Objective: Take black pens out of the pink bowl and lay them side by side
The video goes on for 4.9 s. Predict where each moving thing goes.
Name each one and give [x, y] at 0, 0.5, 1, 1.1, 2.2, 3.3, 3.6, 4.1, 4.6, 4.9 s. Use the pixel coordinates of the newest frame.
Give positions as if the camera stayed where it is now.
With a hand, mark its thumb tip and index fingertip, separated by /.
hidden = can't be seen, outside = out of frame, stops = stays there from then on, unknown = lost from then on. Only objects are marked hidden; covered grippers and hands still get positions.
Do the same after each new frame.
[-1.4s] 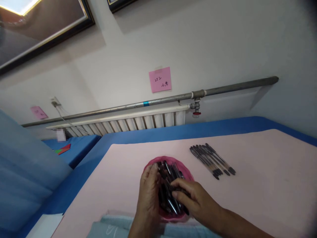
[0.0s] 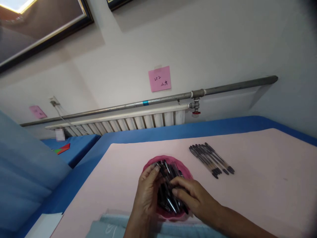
black gel pen: [171, 187] [172, 188] [173, 188] [173, 188] [176, 183] [176, 177] [175, 181] [176, 184] stops
clear and black pen cap: hidden hidden hidden hidden hidden hidden [157, 179] [150, 168] [147, 170] [151, 177]
left hand: [160, 165]/[161, 166] [161, 167]/[159, 167] [153, 162]/[152, 163] [149, 162]/[149, 163] [144, 160]/[144, 168] [161, 207]/[165, 199] [154, 182]/[157, 182] [146, 169]/[146, 171] [144, 169]/[144, 171] [146, 174]/[147, 174]
right hand: [173, 189]/[170, 193] [173, 190]/[171, 195] [173, 189]/[170, 192] [173, 189]/[170, 191] [174, 183]/[172, 184] [176, 176]/[173, 176] [174, 180]/[172, 180] [175, 183]/[171, 184] [178, 186]/[173, 189] [180, 189]/[173, 191]

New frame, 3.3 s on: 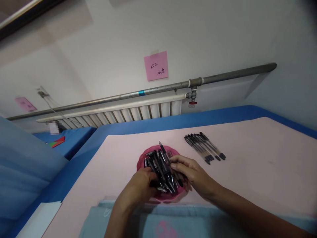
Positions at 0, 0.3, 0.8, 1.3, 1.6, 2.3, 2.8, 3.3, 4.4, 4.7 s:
black gel pen: [171, 163] [169, 167] [170, 170] [168, 170] [169, 172] [196, 144] [216, 144] stops
black gel pen: hidden hidden hidden hidden hidden hidden hidden hidden [171, 165] [162, 171]
clear and black pen cap: hidden [152, 167] [145, 156] [142, 159] [146, 165] [186, 129] [207, 135] [203, 135] stops
left hand: [156, 192]/[160, 184] [149, 170]/[152, 169] [142, 157]/[142, 159] [140, 158]/[140, 160] [142, 163]/[143, 162] [150, 159]/[151, 161] [147, 158]/[148, 162] [151, 162]/[152, 166] [155, 161]/[157, 163] [152, 155]/[153, 157]
right hand: [170, 163]/[168, 164] [169, 167]/[167, 167] [170, 170]/[166, 171] [173, 172]/[167, 175] [175, 174]/[167, 177] [198, 144]/[193, 143] [217, 142]/[215, 146] [177, 164]/[176, 167] [175, 166]/[169, 163] [169, 176]/[163, 172]

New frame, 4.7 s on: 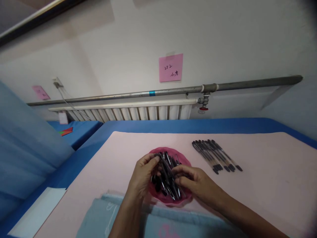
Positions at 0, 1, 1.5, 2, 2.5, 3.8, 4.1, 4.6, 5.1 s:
black gel pen: [170, 173] [178, 176] [181, 175] [177, 175] [168, 169] [167, 169] [173, 168] [178, 169] [177, 172]
thin pen ink refill: hidden [145, 158] [162, 162] [163, 157] [150, 152] [154, 152] hidden hidden hidden
left hand: [161, 156]/[161, 158] [132, 149]/[131, 151] [151, 150]/[148, 153] [170, 159]/[167, 158] [154, 150]/[150, 151] [160, 154]/[159, 155] [155, 152]/[156, 154] [159, 178]/[164, 179] [164, 184]/[163, 188]
right hand: [176, 180]/[170, 174] [180, 176]/[175, 172] [181, 175]/[176, 171] [180, 175]/[174, 170] [179, 183]/[171, 180] unknown

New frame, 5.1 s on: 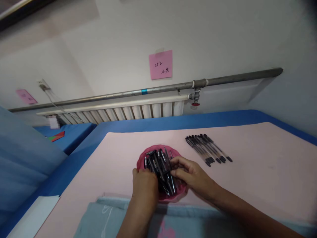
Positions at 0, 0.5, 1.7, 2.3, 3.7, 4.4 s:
black gel pen: [170, 169] [173, 162] [188, 151] [185, 152] stops
left hand: [159, 181]/[158, 185] [157, 172]/[163, 167] [169, 164]/[164, 162] [171, 164]/[165, 164] [173, 165]/[166, 165] [173, 164]/[167, 165]
right hand: [172, 172]/[170, 168] [174, 168]/[173, 165] [183, 154]/[184, 153] [181, 153]/[180, 151] [178, 155]/[179, 157] [178, 157]/[177, 159]

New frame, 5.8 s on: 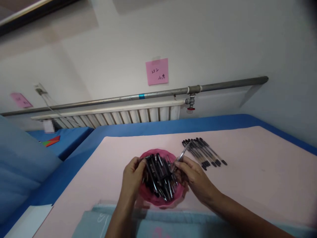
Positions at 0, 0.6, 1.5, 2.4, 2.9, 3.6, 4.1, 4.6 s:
black gel pen: [180, 158] [177, 160] [174, 159] [161, 176] [160, 178] [162, 177] [172, 165] [171, 166]
left hand: [149, 160]/[148, 165] [143, 160]/[146, 159] [151, 168]/[154, 165] [144, 160]/[141, 159] [147, 161]/[146, 160] [158, 166]/[155, 167] [141, 164]/[143, 163] [144, 179]/[148, 177]
right hand: [175, 161]/[176, 167] [173, 162]/[178, 169] [170, 165]/[175, 170] [163, 182]/[163, 188] [162, 183]/[162, 189] [164, 183]/[164, 187] [168, 167]/[167, 170] [169, 167]/[167, 170]

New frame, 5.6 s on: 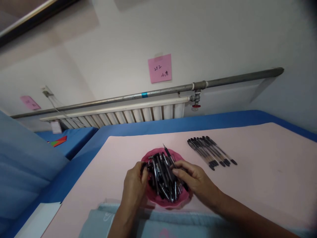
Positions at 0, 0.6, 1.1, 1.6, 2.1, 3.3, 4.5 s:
left hand: [146, 167]/[149, 166] [143, 163]/[144, 159] [143, 162]/[143, 160] [146, 167]/[149, 163] [150, 172]/[153, 166] [148, 180]/[155, 179] [144, 166]/[145, 163]

